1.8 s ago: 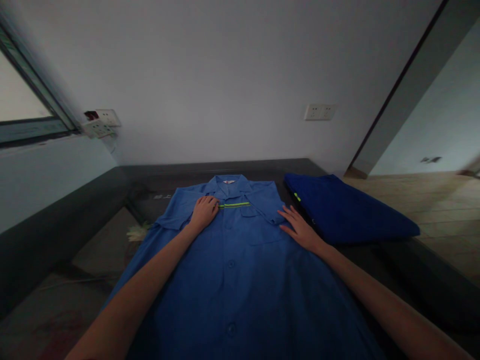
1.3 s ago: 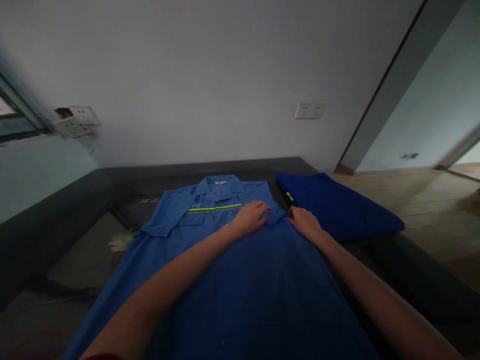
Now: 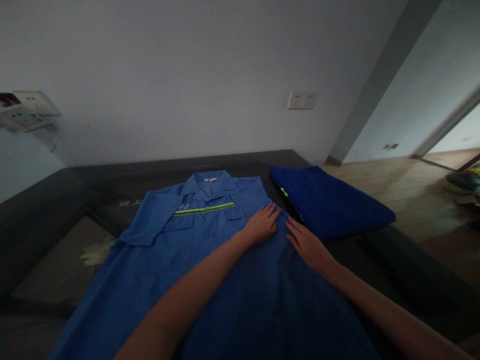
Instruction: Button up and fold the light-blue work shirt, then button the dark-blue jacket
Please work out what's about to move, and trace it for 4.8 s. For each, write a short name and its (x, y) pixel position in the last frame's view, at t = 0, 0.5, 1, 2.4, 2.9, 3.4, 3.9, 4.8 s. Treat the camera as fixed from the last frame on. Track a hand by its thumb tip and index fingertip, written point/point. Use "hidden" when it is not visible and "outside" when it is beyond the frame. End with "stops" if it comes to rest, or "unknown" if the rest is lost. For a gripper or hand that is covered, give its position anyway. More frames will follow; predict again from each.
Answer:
left hand: (276, 223)/(280, 210) (277, 225)/(280, 211) (277, 221)/(275, 210) (274, 217)/(271, 206) (274, 217)/(270, 204) (274, 218)/(270, 204) (275, 218)/(271, 205) (280, 224)/(283, 211)
right hand: (289, 233)/(283, 223) (288, 235)/(281, 223) (254, 188)/(254, 184) (272, 203)/(274, 203) (279, 204)/(279, 206) (267, 188)/(270, 189) (264, 187)/(270, 188) (259, 179)/(264, 180)

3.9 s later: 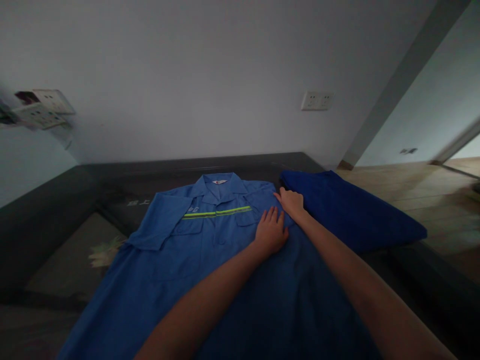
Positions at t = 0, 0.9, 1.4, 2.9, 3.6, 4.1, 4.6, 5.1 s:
light-blue work shirt: (221, 263) (220, 259) (221, 259) (218, 269) (229, 287) (224, 305) (217, 310) (207, 305)
left hand: (288, 228)/(283, 213) (295, 236)/(298, 221) (294, 235)/(298, 220) (278, 227)/(275, 215) outside outside outside outside
right hand: (275, 194)/(282, 194) (270, 184)/(275, 186) (270, 179)/(274, 181) (263, 196)/(264, 188) (260, 198)/(260, 196) (256, 202)/(257, 201) (159, 216)/(161, 214) (137, 221)/(137, 210)

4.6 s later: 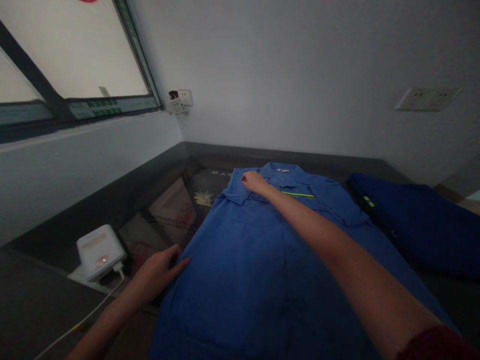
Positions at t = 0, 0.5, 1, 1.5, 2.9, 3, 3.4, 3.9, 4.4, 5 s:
light-blue work shirt: (283, 255) (277, 249) (279, 250) (309, 257) (357, 277) (357, 278) (350, 282) (358, 290) (394, 314) (376, 303)
left hand: (189, 258)/(181, 263) (193, 265)/(185, 266) (193, 274)/(186, 276) (258, 312)/(253, 293) outside outside outside outside (353, 290)/(358, 283) (334, 334)/(319, 321)
right hand: (244, 181)/(243, 180) (226, 181)/(226, 175) (235, 178)/(235, 178) (255, 172)/(252, 166) (348, 197)/(342, 188) (348, 202)/(341, 193) (355, 207)/(353, 198) (361, 213)/(355, 204) (442, 273)/(435, 271) outside

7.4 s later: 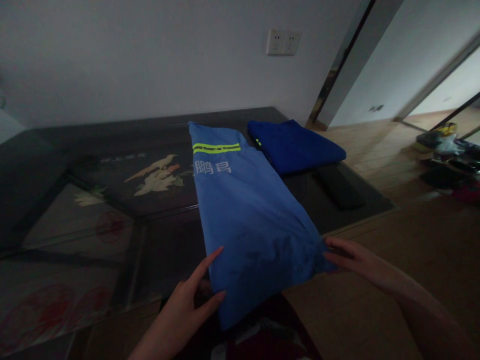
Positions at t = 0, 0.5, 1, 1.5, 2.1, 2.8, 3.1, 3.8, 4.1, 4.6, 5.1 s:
light-blue work shirt: (250, 213) (248, 213) (242, 219) (244, 219) (245, 220) (245, 213) (242, 211) (241, 205) (240, 210) (241, 211) (242, 213)
left hand: (225, 290)/(221, 250) (225, 291)/(227, 282) (195, 284)/(198, 258) (274, 211)/(289, 195) (282, 210)/(293, 197) (218, 220)/(231, 216) (218, 276)/(233, 246) (221, 287)/(241, 246) (201, 245)/(211, 224) (213, 180)/(214, 169) (215, 183)/(217, 171)
right hand: (323, 253)/(322, 256) (318, 251)/(327, 260) (304, 259)/(306, 244) (305, 253)/(295, 234) (311, 254)/(300, 236) (315, 259)/(301, 238) (311, 228)/(300, 213) (260, 225)/(256, 206) (269, 218)/(264, 205) (238, 172)/(241, 158) (243, 170)/(246, 160)

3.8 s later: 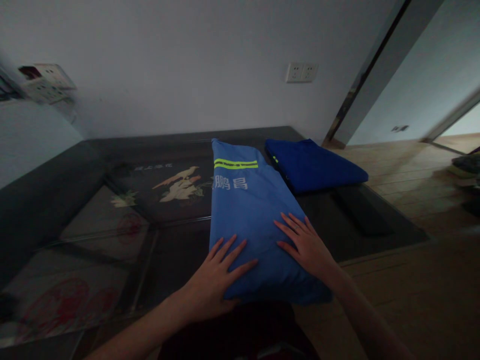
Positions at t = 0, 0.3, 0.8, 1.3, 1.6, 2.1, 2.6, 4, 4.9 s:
light-blue work shirt: (259, 220) (258, 225) (256, 226) (257, 229) (257, 223) (248, 211) (247, 209) stops
left hand: (236, 305)/(258, 263) (220, 257)/(231, 236) (232, 193)/(233, 183) (233, 196)/(235, 185) (223, 176)/(225, 172) (228, 160)/(225, 151) (230, 164)/(224, 156) (222, 144)/(221, 145) (229, 151)/(225, 145)
right hand: (277, 243)/(273, 222) (287, 236)/(282, 222) (256, 187)/(259, 174) (260, 186)/(263, 176) (256, 174)/(260, 171) (243, 155)/(247, 149) stops

